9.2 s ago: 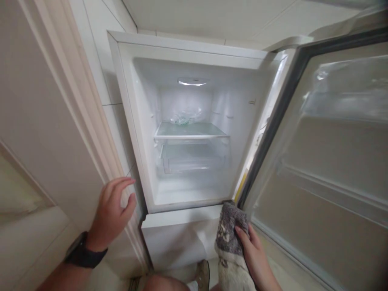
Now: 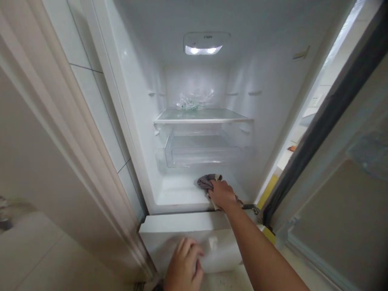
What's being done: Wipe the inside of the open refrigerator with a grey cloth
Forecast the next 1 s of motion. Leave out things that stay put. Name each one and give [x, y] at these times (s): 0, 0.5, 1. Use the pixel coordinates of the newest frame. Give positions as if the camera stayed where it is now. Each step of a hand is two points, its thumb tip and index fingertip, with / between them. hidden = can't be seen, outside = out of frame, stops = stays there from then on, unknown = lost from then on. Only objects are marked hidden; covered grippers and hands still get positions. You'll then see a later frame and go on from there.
grey patterned cloth: [210, 184] [215, 179] [210, 175]
left hand: [194, 266]/[204, 259] [203, 238]/[207, 244] [194, 232]/[205, 246]
right hand: [211, 190]/[211, 185] [214, 181]/[216, 179] [210, 175]/[211, 173]

